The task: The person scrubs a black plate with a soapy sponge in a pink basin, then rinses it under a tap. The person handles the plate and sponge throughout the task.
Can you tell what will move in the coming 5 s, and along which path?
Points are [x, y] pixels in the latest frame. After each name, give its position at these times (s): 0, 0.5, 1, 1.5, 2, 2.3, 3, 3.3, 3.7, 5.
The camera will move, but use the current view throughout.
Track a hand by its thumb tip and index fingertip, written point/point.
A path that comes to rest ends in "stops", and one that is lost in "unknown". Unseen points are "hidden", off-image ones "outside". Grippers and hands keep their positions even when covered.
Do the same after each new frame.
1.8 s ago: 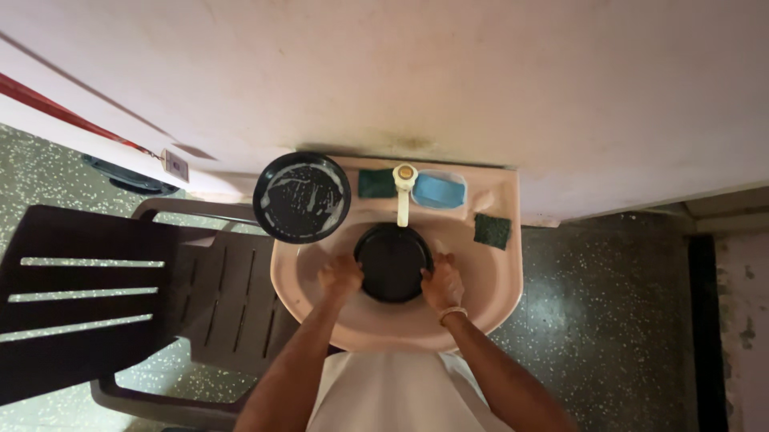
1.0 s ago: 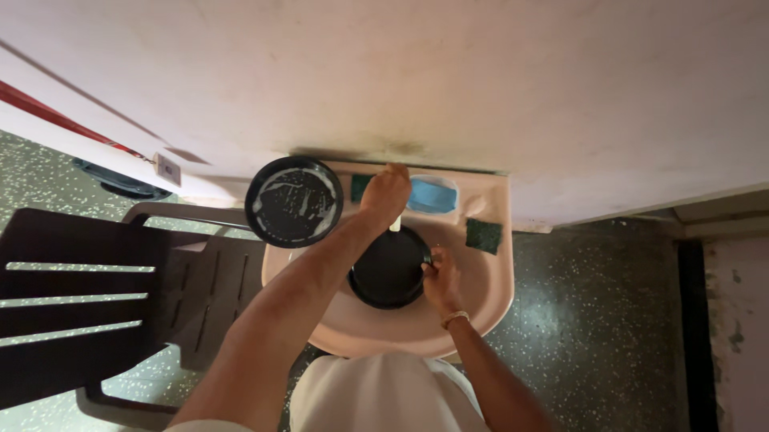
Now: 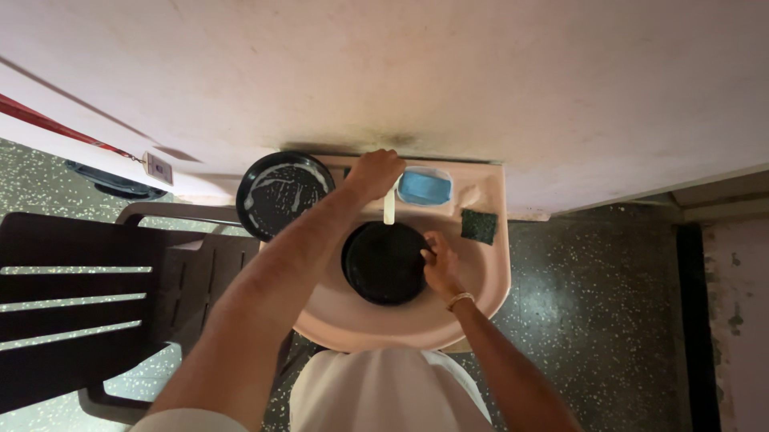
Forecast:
black plate: [387, 262] [409, 267] [402, 264] [383, 247] [373, 258] [371, 259] [367, 248] stops
green scouring sponge: [478, 226] [478, 226] [478, 226] [469, 218] [468, 187] [418, 179] [413, 179] [420, 178] [414, 177] [363, 234]
left hand: [391, 175]/[395, 171] [387, 164]/[390, 164] [376, 247]/[362, 218] [360, 259]/[364, 245] [357, 256]/[353, 250] [352, 253]/[348, 251] [353, 254]/[354, 245] [349, 261]/[354, 245] [354, 264]/[359, 247] [338, 203]/[341, 223]
right hand: [424, 251]/[427, 237] [436, 263]/[440, 248] [436, 263]/[442, 253] [464, 241]/[467, 212] [472, 196]/[473, 188] [420, 186]/[417, 179] [416, 186]/[411, 179] [419, 184]/[412, 177] [413, 184]/[408, 178] [354, 257]/[335, 236]

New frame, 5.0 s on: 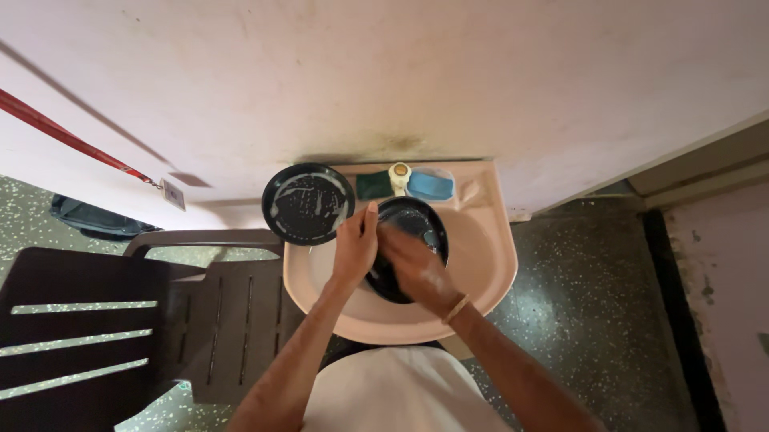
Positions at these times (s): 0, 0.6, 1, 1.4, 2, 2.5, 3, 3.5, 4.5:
black plate: [408, 244] [424, 247] [429, 250] [441, 245] [439, 245] [432, 237] [411, 247] [416, 239] [412, 232]
green scouring sponge: [390, 238] [407, 226] [417, 229] [420, 229] [443, 224] [415, 246] [430, 270] [399, 264] [385, 230]
left hand: [376, 205]/[377, 224] [380, 205]/[385, 221] [382, 202]/[385, 230] [386, 199]/[390, 231] [391, 196]/[392, 229] [393, 197]/[385, 222] [366, 204]/[360, 228] [365, 204]/[366, 225] [369, 190]/[362, 217]
right hand: [398, 251]/[381, 232] [402, 245]/[391, 228] [416, 246]/[404, 227] [424, 246]/[408, 228] [437, 237]/[420, 215] [418, 254]/[401, 244] [450, 281]/[434, 284] [418, 266]/[392, 263] [399, 252]/[372, 235]

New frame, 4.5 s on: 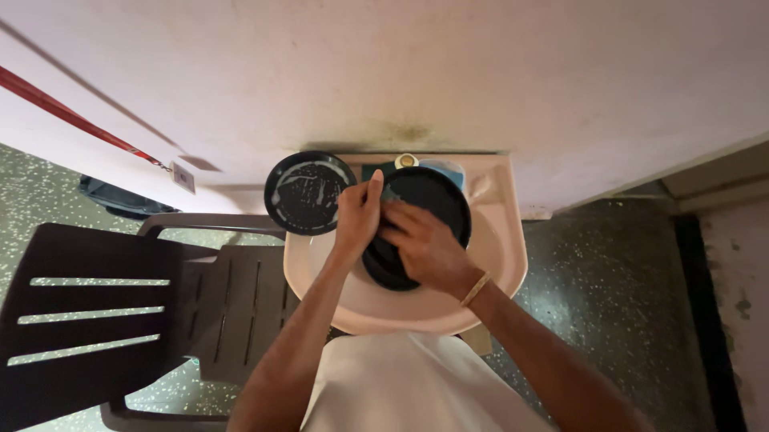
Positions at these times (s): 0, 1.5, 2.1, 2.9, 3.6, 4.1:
green scouring sponge: [394, 211] [389, 208] [406, 188] [390, 221] [422, 181] [436, 227]
left hand: [380, 174]/[373, 202] [360, 169]/[389, 186] [365, 166]/[387, 193] [384, 164]/[377, 194] [392, 167]/[385, 188] [380, 173]/[366, 205]
right hand: [409, 236]/[382, 218] [405, 242]/[381, 201] [410, 231]/[398, 179] [408, 248]/[381, 236] [434, 210]/[411, 189] [457, 241]/[429, 231]

